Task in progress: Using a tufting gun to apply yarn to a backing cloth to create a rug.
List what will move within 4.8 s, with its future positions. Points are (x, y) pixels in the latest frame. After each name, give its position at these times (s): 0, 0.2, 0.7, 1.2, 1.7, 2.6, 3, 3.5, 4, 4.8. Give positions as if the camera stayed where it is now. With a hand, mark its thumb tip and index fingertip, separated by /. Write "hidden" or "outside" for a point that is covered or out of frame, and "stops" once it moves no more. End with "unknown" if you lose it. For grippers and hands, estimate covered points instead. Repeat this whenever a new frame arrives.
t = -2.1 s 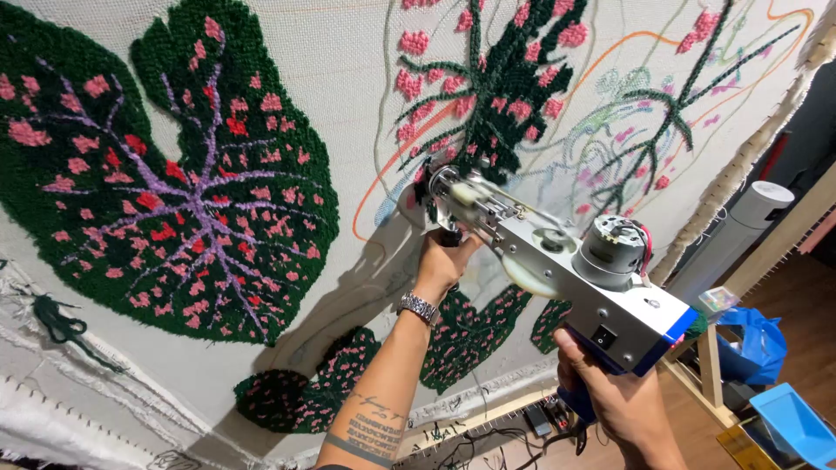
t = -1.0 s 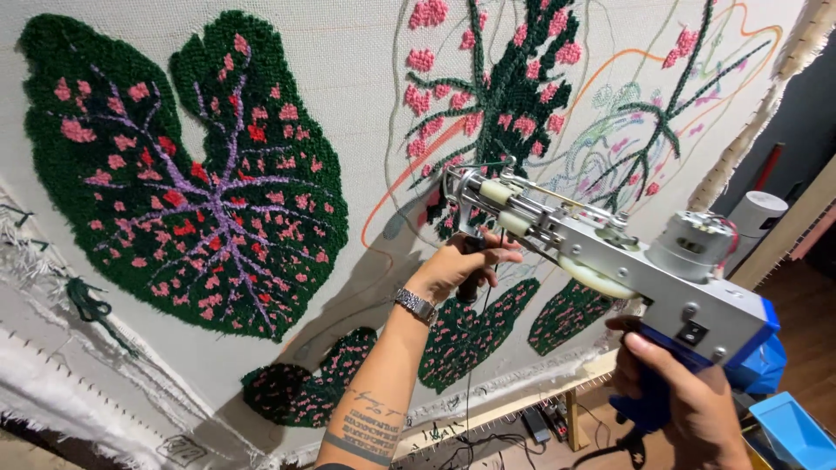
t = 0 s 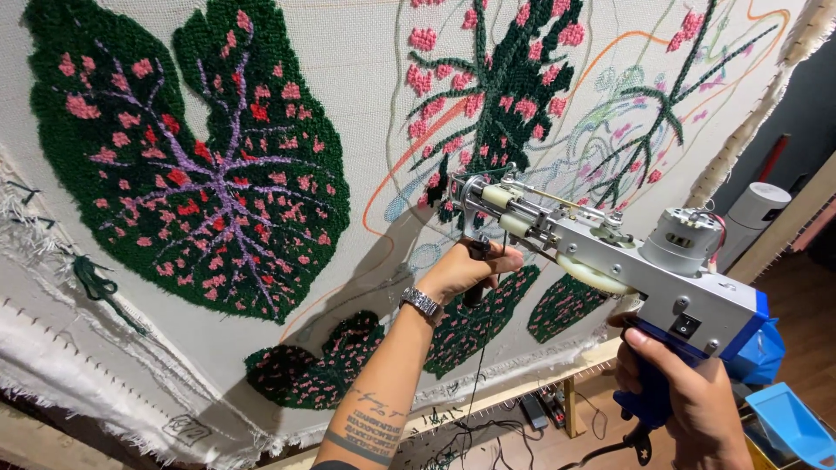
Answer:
silver and blue tufting gun: (627, 265) (623, 263) (576, 251) (572, 243) (584, 241) (638, 266) (623, 259) (589, 246) (583, 235) (625, 247)
left hand: (515, 264)/(517, 261) (517, 261)/(516, 261) (488, 228)/(486, 232) (488, 219)/(492, 225) (496, 213)/(500, 221) (522, 254)/(519, 260) (521, 257)/(518, 259) (500, 230)/(509, 224) (494, 217)/(503, 214) (514, 236)/(520, 235)
right hand: (634, 333)/(632, 338) (629, 329)/(621, 326) (571, 313)/(579, 318) (567, 307)/(574, 314) (583, 304)/(585, 306) (644, 335)/(626, 328) (633, 327)/(616, 327) (591, 308)/(598, 312) (585, 301)/(590, 302) (630, 313)/(613, 303)

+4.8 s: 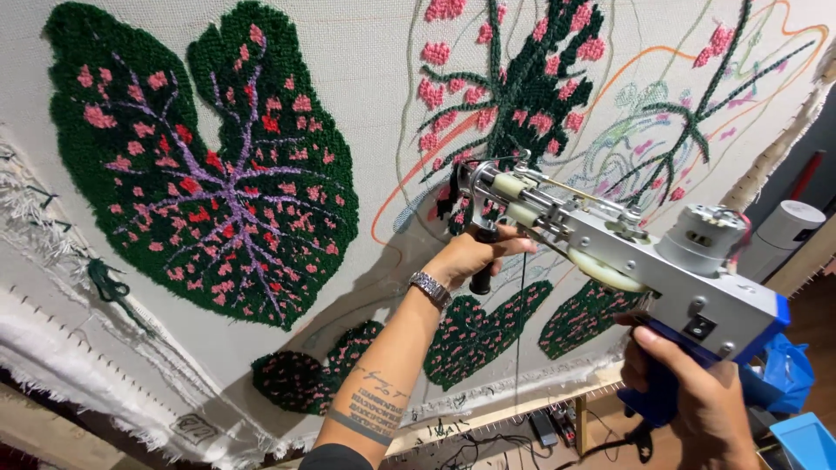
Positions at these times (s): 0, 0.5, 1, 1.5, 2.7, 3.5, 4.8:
silver and blue tufting gun: (640, 265) (678, 290) (683, 292) (673, 294) (645, 304) (618, 293) (566, 276)
left hand: (525, 248)/(531, 247) (533, 256)/(535, 246) (452, 192)/(443, 181) (446, 197)/(436, 189) (440, 199)/(436, 196) (489, 268)/(472, 258) (492, 243)/(489, 241)
right hand: (643, 335)/(626, 322) (689, 364)/(662, 354) (689, 366)/(673, 354) (684, 371)/(667, 353) (648, 373)/(652, 365) (624, 358)/(612, 349) (558, 341)/(562, 339)

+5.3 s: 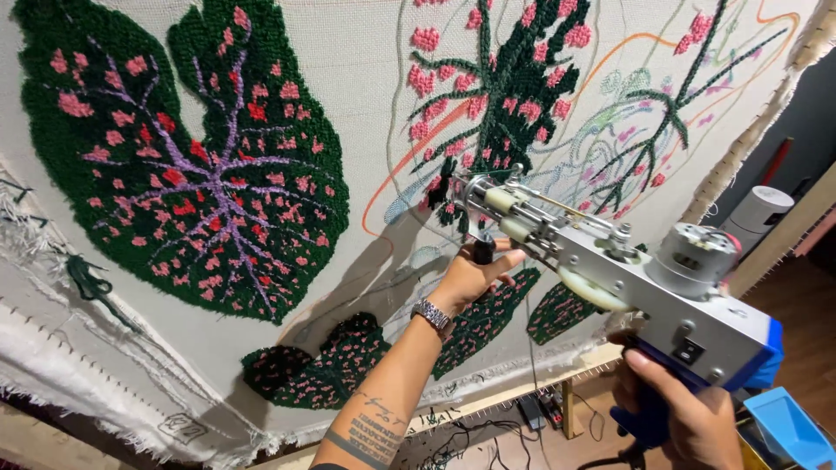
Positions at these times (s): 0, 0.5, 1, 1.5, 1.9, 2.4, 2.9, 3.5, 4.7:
silver and blue tufting gun: (635, 287) (658, 285) (671, 294) (663, 295) (660, 297) (665, 297) (647, 287) (637, 276) (574, 258)
left hand: (519, 256)/(513, 248) (533, 247)/(536, 252) (462, 205)/(453, 203) (448, 206)/(444, 212) (465, 214)/(453, 213) (451, 187)/(447, 186) (517, 257)/(511, 234) (520, 254)/(514, 254) (493, 222)/(484, 218)
right hand: (637, 358)/(636, 345) (665, 359)/(641, 341) (674, 371)/(651, 354) (669, 370)/(644, 357) (664, 371)/(643, 357) (669, 373)/(653, 358) (655, 363)/(646, 344) (639, 350)/(625, 338) (567, 324)/(571, 316)

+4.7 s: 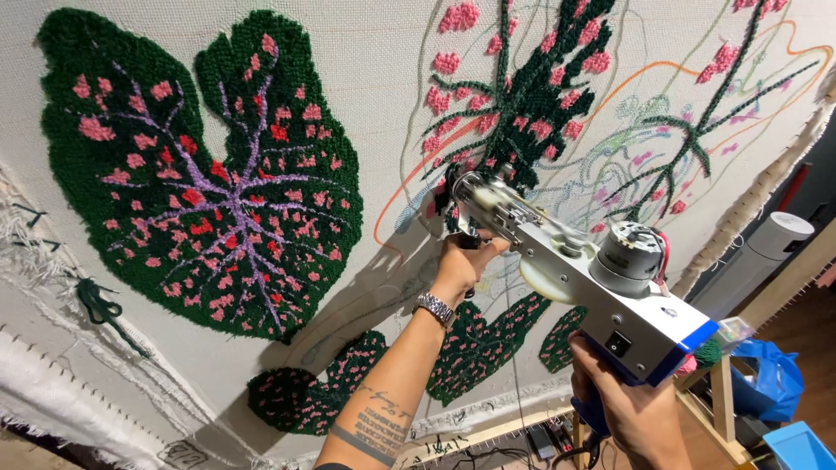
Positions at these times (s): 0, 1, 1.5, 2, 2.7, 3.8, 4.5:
silver and blue tufting gun: (585, 285) (681, 301) (702, 311) (692, 311) (668, 301) (640, 293) (675, 303)
left hand: (503, 245)/(494, 240) (548, 267)/(555, 268) (562, 273)/(559, 272) (474, 206)/(489, 206) (540, 275)/(540, 262) (533, 261)/(527, 256) (551, 274)/(547, 272)
right hand: (579, 353)/(583, 345) (683, 379)/(659, 361) (700, 389)/(669, 371) (696, 391)/(673, 370) (677, 379)/(662, 364) (645, 367)/(635, 347) (689, 379)/(673, 359)

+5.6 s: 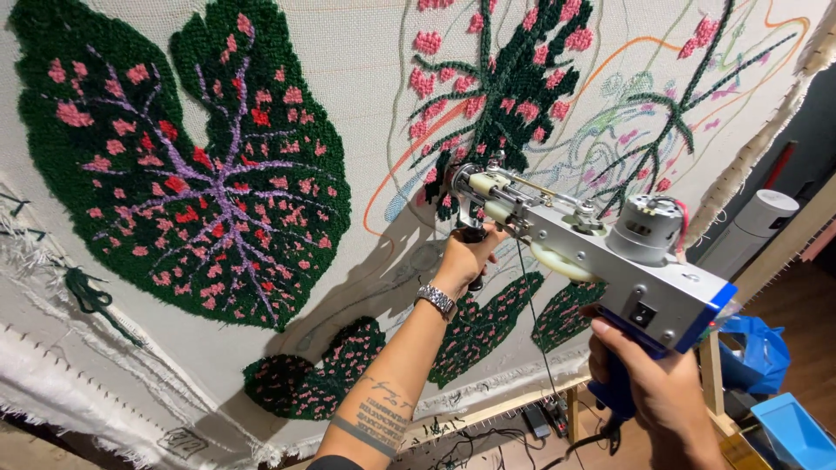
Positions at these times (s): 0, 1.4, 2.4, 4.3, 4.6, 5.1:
silver and blue tufting gun: (601, 258) (592, 252) (659, 296) (387, 344) (378, 350) (486, 320)
dark green yarn strand: (542, 355) (542, 355) (542, 355) (639, 353) (633, 462) (437, 372)
left hand: (497, 231)/(500, 230) (495, 216)/(493, 220) (537, 270)/(530, 277) (337, 358)/(336, 371) (318, 359)/(322, 361) (395, 326)/(395, 331)
right hand: (601, 327)/(610, 327) (588, 318)/(595, 320) (672, 374)/(655, 348) (538, 169)/(517, 174) (521, 248)/(521, 259) (597, 385)/(562, 341)

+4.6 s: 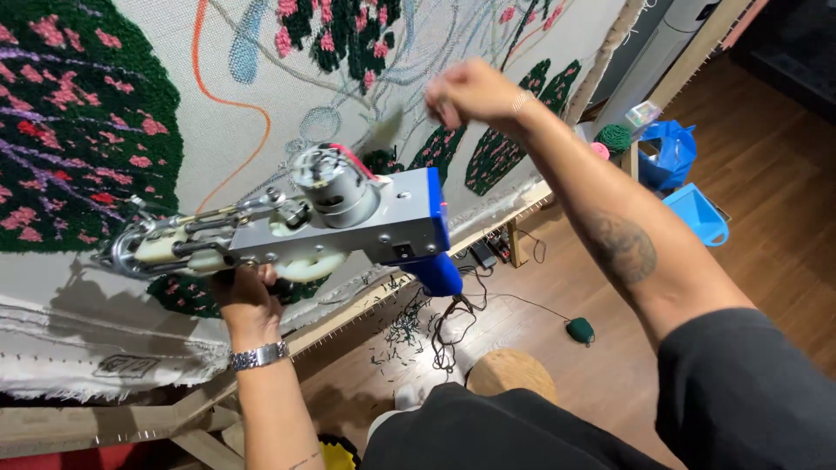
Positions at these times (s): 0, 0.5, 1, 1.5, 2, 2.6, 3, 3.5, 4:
silver and blue tufting gun: (307, 235) (407, 182) (468, 180) (511, 193) (550, 163) (557, 112) (558, 99) (535, 93) (483, 95)
dark green yarn strand: (503, 268) (274, 214) stops
left hand: (244, 254)/(247, 255) (317, 207)/(318, 213) (376, 201)/(380, 207) (405, 209)/(407, 210) (423, 180)/(404, 157) (418, 110)/(400, 91) (413, 99)/(397, 80) (407, 92)/(395, 74) (382, 79)/(383, 72)
right hand: (431, 92)/(434, 107) (518, 223)/(487, 190) (502, 230)/(502, 232) (553, 251)/(534, 240) (566, 232)/(568, 230) (562, 193)/(555, 191) (564, 187)/(561, 185) (534, 178)/(527, 176) (465, 175)/(472, 171)

